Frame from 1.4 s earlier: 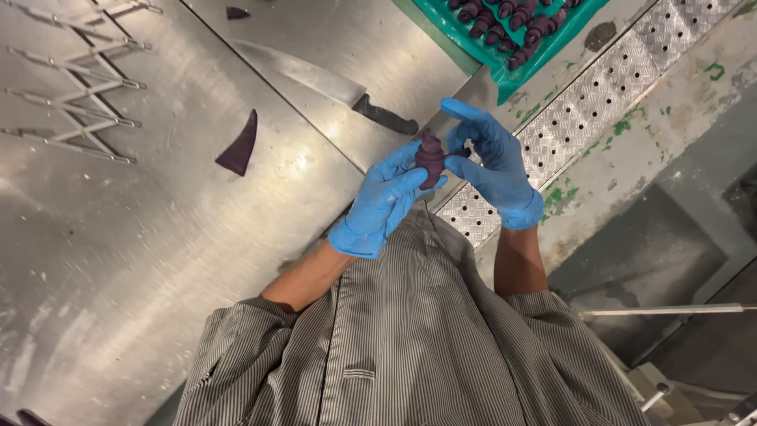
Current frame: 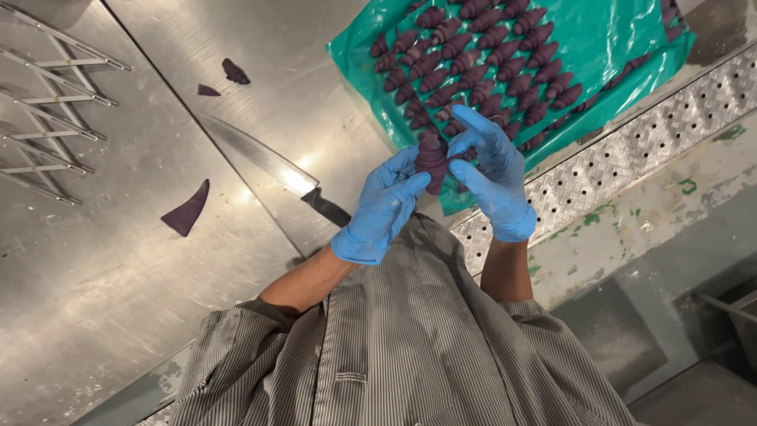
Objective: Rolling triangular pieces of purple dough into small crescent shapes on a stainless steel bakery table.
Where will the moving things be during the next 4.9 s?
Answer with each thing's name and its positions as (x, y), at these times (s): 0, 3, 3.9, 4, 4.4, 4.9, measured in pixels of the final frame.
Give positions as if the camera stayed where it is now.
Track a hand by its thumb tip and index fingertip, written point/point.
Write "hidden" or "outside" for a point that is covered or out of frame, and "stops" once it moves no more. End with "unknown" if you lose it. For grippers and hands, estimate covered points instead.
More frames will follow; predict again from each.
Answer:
rolled purple dough crescent: (433, 161) (518, 40) hidden hidden hidden hidden
purple dough piece: (189, 213) hidden (213, 318) (194, 320) (169, 319) (159, 310)
black-handled chef's knife: (284, 175) (317, 247) outside stops
right hand: (451, 168)/(460, 112) (363, 264)/(362, 260) (165, 331)/(165, 325) (148, 336)/(146, 331) (116, 343)/(116, 336) (120, 316)/(121, 314)

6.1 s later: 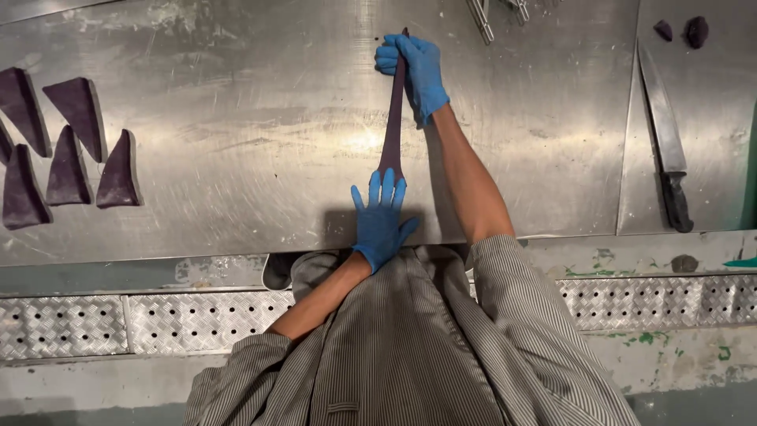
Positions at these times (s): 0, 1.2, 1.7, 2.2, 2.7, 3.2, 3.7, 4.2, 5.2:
purple dough piece: (394, 124) (405, 141) (408, 141) (406, 136) (410, 130) (417, 128) (419, 123) (419, 124) (430, 119)
left hand: (417, 221)/(400, 178) (388, 193)/(379, 165) (387, 187)/(386, 176) (387, 178)/(384, 172) (400, 170)/(393, 161) (398, 179)/(399, 172) (411, 179)/(406, 163) (411, 176)/(404, 169) (419, 168)/(415, 162)
right hand: (398, 34)/(387, 41) (444, 173)/(468, 143) (421, 189)/(420, 173) (422, 182)/(420, 171) (417, 173)/(424, 170) (433, 178)/(432, 170) stops

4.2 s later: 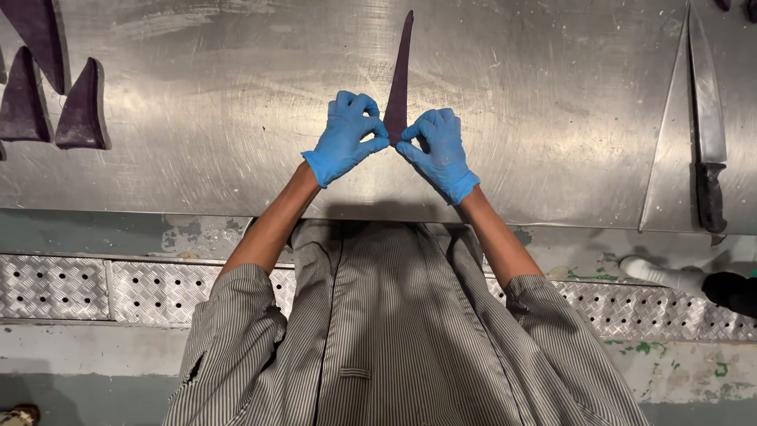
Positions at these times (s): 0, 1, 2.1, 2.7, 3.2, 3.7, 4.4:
purple dough piece: (397, 97) (407, 90) (408, 91) (407, 87) (408, 107) (407, 123) (404, 126)
left hand: (388, 148)/(381, 141) (394, 138)/(391, 131) (397, 140)/(395, 125) (400, 135)/(397, 121) (402, 149)/(399, 137) (401, 171)/(401, 155) (399, 158)/(400, 144)
right hand: (399, 147)/(407, 140) (402, 146)/(409, 134) (404, 140)/(410, 126) (403, 137)/(408, 121) (409, 153)/(413, 135) (408, 171)/(410, 156) (407, 161)/(410, 143)

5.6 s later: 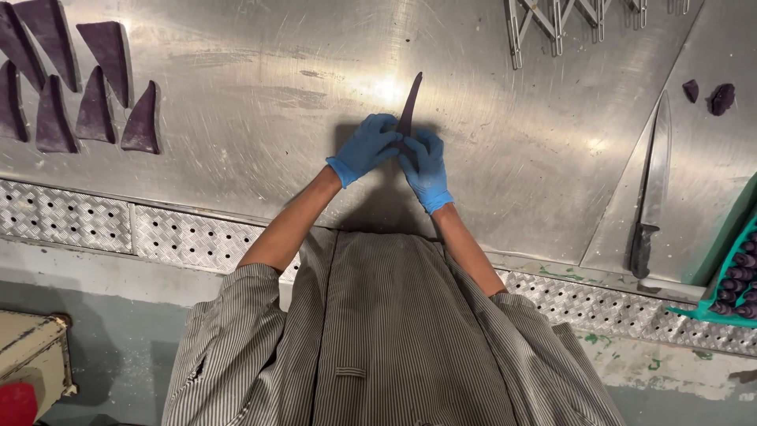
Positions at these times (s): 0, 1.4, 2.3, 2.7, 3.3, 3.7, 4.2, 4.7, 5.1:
purple dough piece: (405, 124) (431, 128) (467, 194) (481, 203) (489, 218) (495, 224) (500, 225) (534, 249) (542, 264)
left hand: (397, 151)/(398, 137) (420, 132)/(429, 123) (452, 195)/(470, 182) (464, 210)/(481, 191) (475, 224)/(495, 204) (481, 231)/(500, 211) (486, 235)/(506, 212) (517, 263)/(537, 241) (525, 279)/(546, 255)
right hand: (401, 156)/(408, 136) (434, 145)/(455, 104) (471, 209)/(497, 152) (486, 216)/(513, 162) (501, 229)/(532, 174) (507, 233)/(543, 182) (513, 238)/(551, 188) (537, 265)/(581, 216) (548, 282)/(594, 243)

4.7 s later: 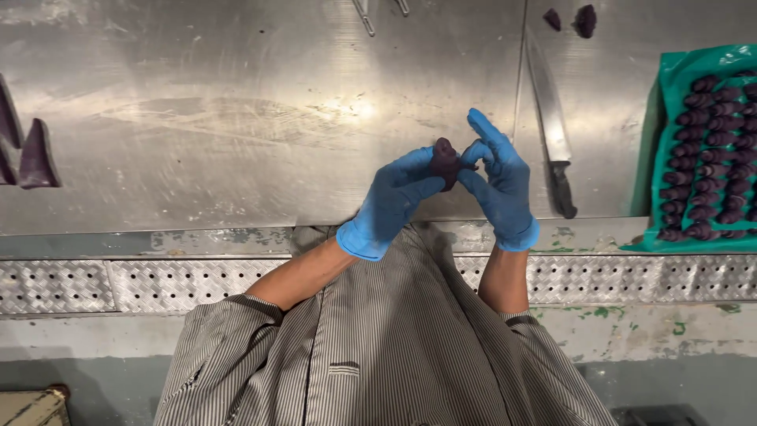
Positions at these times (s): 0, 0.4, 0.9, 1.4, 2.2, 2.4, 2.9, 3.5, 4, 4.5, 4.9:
purple dough piece: (446, 163) (461, 177) (524, 207) (661, 212) hidden hidden hidden hidden hidden hidden hidden
purple dough triangle: (37, 160) (37, 160) (37, 160) (37, 160) (37, 160) (37, 160) (37, 160) (104, 216) (138, 187) (265, 195) (303, 213)
purple dough triangle: hidden hidden hidden hidden hidden hidden hidden (158, 210) (273, 167) (364, 173) (383, 183)
left hand: (434, 182)/(446, 155) (453, 197)/(465, 167) (511, 208)/(526, 190) (546, 185)/(541, 157) (456, 161)/(454, 151) (396, 157)/(393, 149) (313, 144)/(279, 148) (153, 221)/(146, 224) (268, 173)/(263, 160) (357, 182)/(355, 162) (366, 188)/(367, 173)
right hand: (458, 179)/(473, 116) (473, 192)/(496, 136) (527, 221)/(555, 179) (655, 213)/(646, 212) (706, 176)/(700, 192) (660, 177)/(656, 179) (367, 108)/(351, 97) (354, 147)/(355, 130) (293, 187)/(285, 159) (372, 175)/(365, 164) (388, 179)/(383, 174)

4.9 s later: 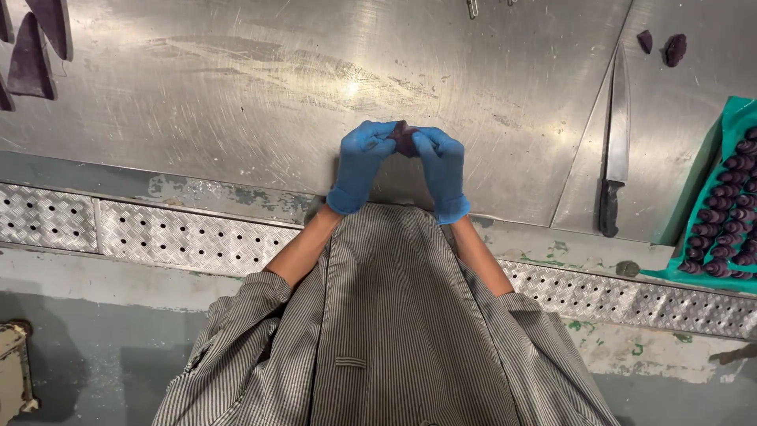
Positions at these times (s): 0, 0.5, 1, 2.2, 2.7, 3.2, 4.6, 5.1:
purple dough triangle: (400, 137) (378, 122) (372, 125) (368, 115) (358, 90) (348, 78) (336, 90) (327, 89)
purple dough triangle: (408, 142) (473, 117) (515, 113) stops
left hand: (390, 142)/(395, 126) (350, 133)/(359, 130) (362, 140)/(365, 141) (411, 195)/(393, 153) (414, 194)/(395, 153) (416, 196)/(397, 156) (361, 147)/(356, 139) (359, 132)/(348, 124)
right hand: (416, 138)/(410, 131) (500, 128)/(489, 124) (442, 146)/(442, 146) (382, 118)/(374, 118) (372, 63)/(366, 68) outside/(356, 5) (381, 141)/(381, 134) (378, 134)/(379, 130)

